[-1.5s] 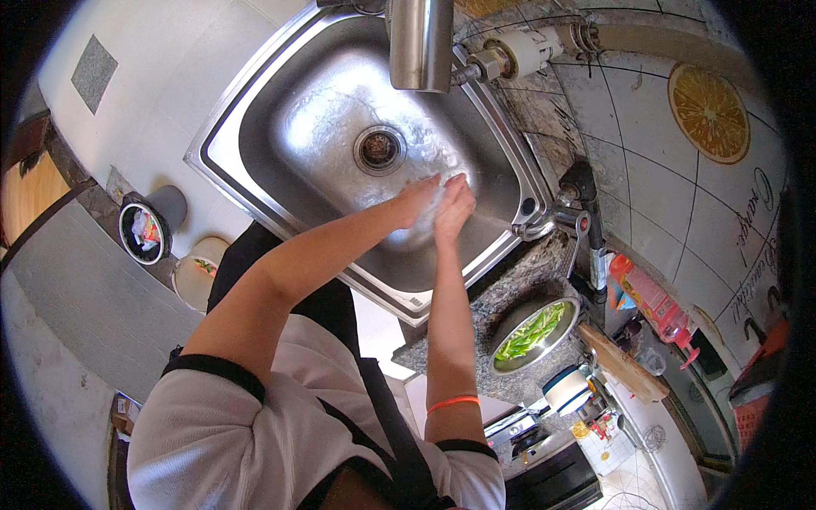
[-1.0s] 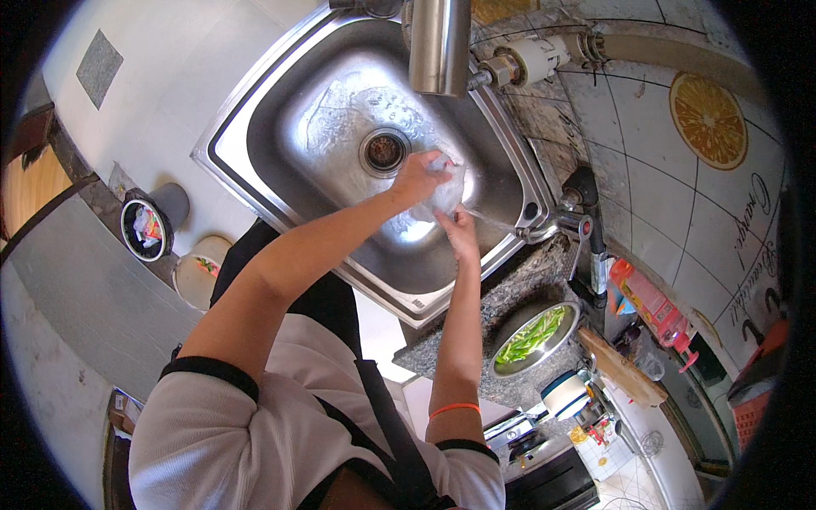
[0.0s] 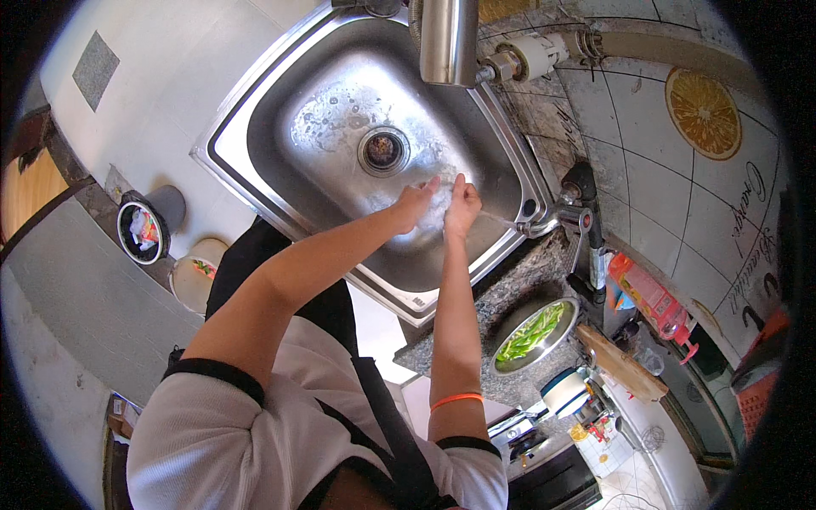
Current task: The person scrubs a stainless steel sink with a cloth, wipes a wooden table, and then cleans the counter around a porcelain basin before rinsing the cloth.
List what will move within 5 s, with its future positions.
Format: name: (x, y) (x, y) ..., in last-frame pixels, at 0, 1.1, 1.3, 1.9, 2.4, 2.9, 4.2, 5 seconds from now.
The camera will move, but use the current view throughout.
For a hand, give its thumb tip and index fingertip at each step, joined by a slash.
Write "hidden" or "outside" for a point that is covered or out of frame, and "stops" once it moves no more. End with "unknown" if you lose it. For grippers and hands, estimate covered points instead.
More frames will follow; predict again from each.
white cleaning cloth: (440, 200) (449, 208) (449, 199) (444, 197) (453, 203) (466, 196) (477, 179) (426, 139)
left hand: (435, 179)/(434, 185) (461, 237)/(457, 236) (458, 231)/(451, 230) (437, 214)/(446, 172) (452, 192)/(447, 186) (440, 193)/(437, 183) (399, 164)/(406, 164) (281, 82)/(306, 56)
right hand: (459, 177)/(453, 190) (449, 189)/(448, 191) (445, 174)/(444, 176) (453, 187)/(442, 187) (458, 212)/(465, 212) (486, 213)/(490, 218) (477, 165)/(490, 170) (422, 147)/(426, 148)

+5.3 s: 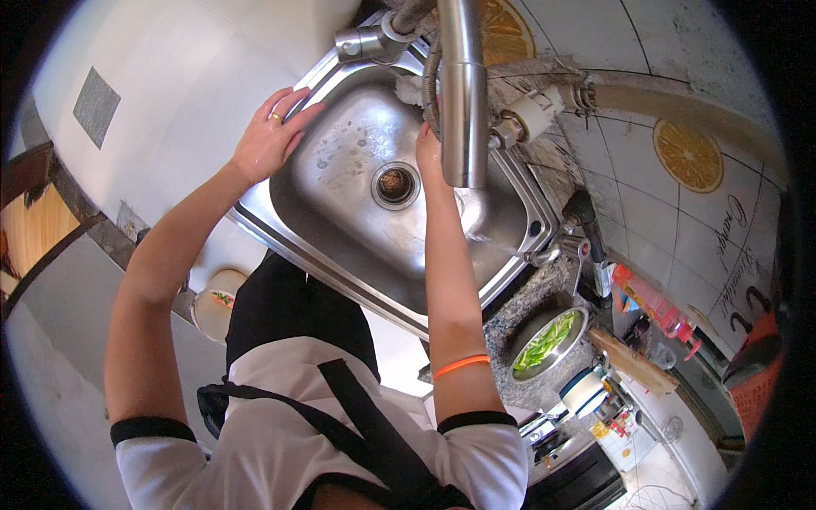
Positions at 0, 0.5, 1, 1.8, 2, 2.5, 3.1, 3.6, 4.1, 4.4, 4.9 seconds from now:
white cleaning cloth: (413, 93) (505, 193) (432, 236) (475, 206) (452, 162) (341, 199) (380, 238) (442, 176) (397, 144) (418, 248) (448, 181)
right hand: (429, 120)/(432, 112) (507, 209)/(520, 199) (422, 250)/(437, 236) (455, 207)/(477, 206) (447, 154)/(462, 165) (351, 210)/(340, 199) (383, 250)/(383, 237) (429, 181)/(444, 176) (390, 154)/(407, 147) (415, 237)/(431, 234) (432, 170)/(449, 172)

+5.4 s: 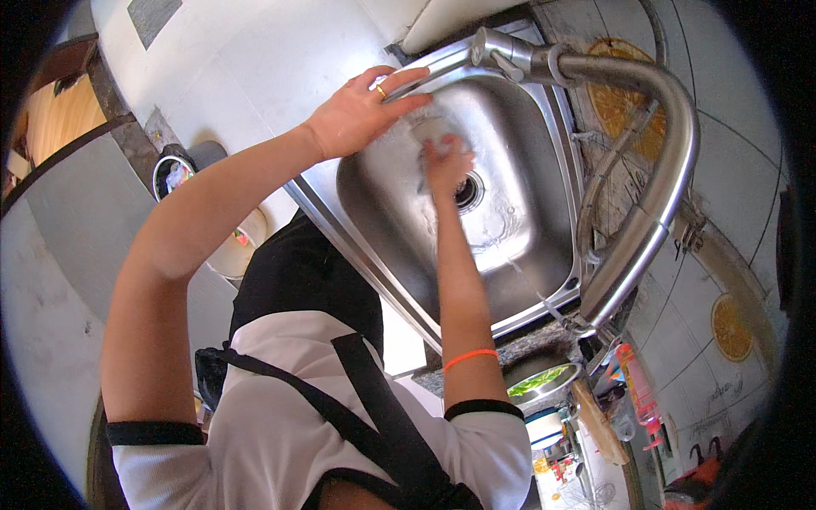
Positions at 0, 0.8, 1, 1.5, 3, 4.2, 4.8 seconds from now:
white cleaning cloth: (436, 138) (525, 239) (516, 245) (533, 261) (518, 251) (510, 257) (506, 263)
left hand: (389, 115)/(426, 100) (431, 188)/(450, 171) (509, 239)/(504, 221) (536, 270)/(531, 265) (528, 224)/(525, 230) (523, 246)/(522, 246) (501, 253)/(492, 234)
right hand: (430, 147)/(449, 142) (530, 255)/(544, 247) (532, 261)/(538, 251) (544, 263)/(522, 233) (511, 252)/(524, 250) (502, 280)/(507, 275) (537, 266)/(536, 258)

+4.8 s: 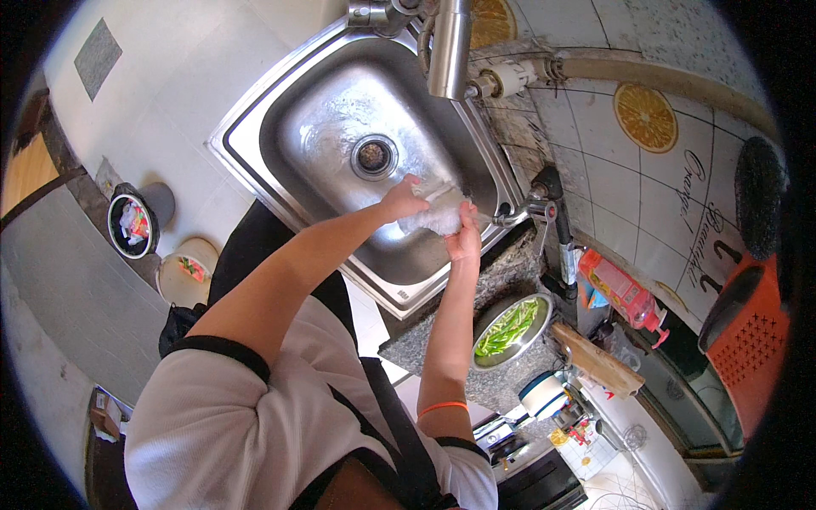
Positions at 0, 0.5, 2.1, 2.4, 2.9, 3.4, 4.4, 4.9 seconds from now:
white cleaning cloth: (436, 213) (437, 195) (398, 216) (418, 212) (431, 199) (418, 182) (349, 180) (126, 99)
left hand: (429, 204)/(417, 192) (430, 174)/(440, 192) (409, 224)/(416, 214) (437, 206)/(439, 213) (443, 215)/(438, 220) (413, 198)/(405, 199) (350, 170)/(372, 154) (92, 104)/(107, 88)
right hand: (466, 205)/(464, 201) (443, 220)/(442, 211) (566, 229)/(563, 198) (522, 230)/(504, 200) (439, 156)/(439, 148) (428, 152)/(420, 156) (355, 199)/(380, 159) (142, 67)/(157, 48)

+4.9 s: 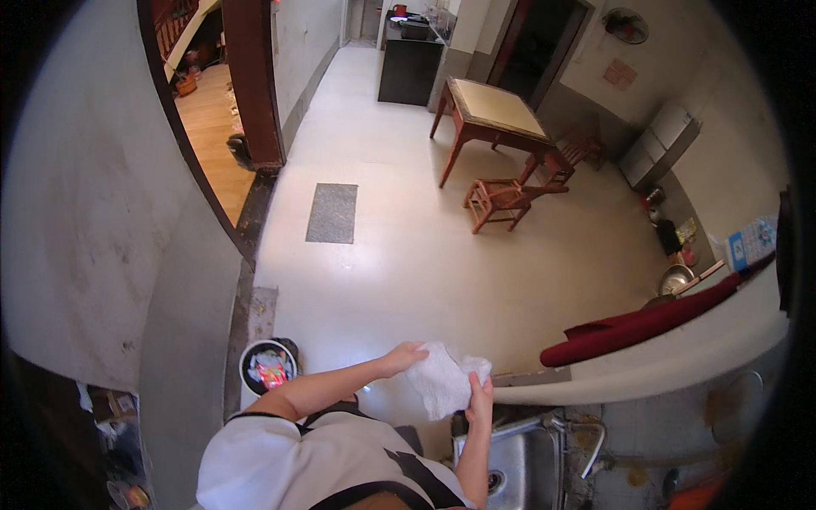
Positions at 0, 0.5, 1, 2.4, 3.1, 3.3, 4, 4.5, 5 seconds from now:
white cleaning cloth: (445, 379) (411, 260) (454, 176) (488, 125) (496, 121) (534, 122) (482, 116) (472, 113) (510, 130)
left hand: (430, 356)/(437, 354) (441, 290)/(445, 277) (353, 205)/(347, 206) (413, 133)/(410, 137) (430, 127)/(427, 131) (434, 131)/(431, 135) (440, 115)/(437, 118) (437, 118)/(434, 122) (416, 131)/(414, 134)
right hand: (469, 376)/(473, 368) (417, 257)/(413, 259) (444, 174)/(446, 176) (485, 127)/(487, 123) (495, 124)/(494, 117) (527, 121)/(533, 120) (483, 118)/(478, 113) (475, 116)/(471, 110) (504, 129)/(510, 129)

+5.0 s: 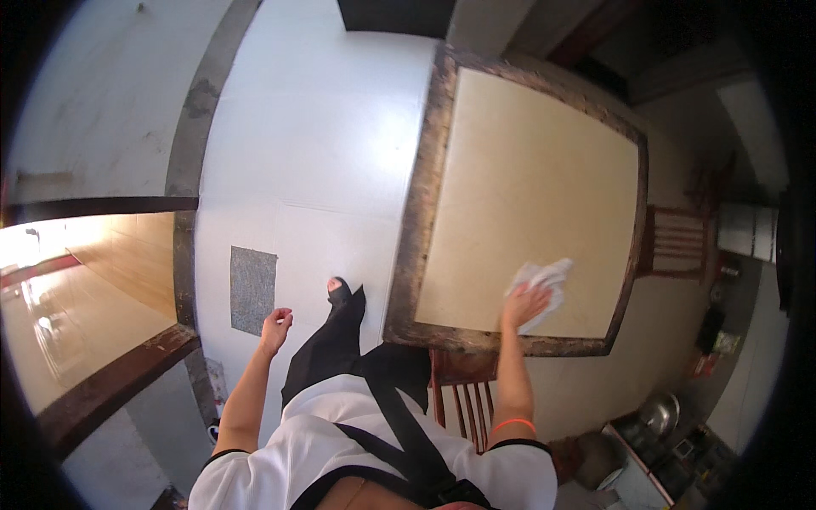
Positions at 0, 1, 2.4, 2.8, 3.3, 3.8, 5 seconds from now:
white cleaning cloth: (538, 291) (257, 113) outside outside outside outside outside
left hand: (288, 319)/(287, 316) (204, 221)/(208, 223) (189, 48)/(190, 52) (203, 27)/(204, 32) outside outside outside
right hand: (524, 283)/(543, 280) (275, 97)/(257, 101) outside outside outside outside outside

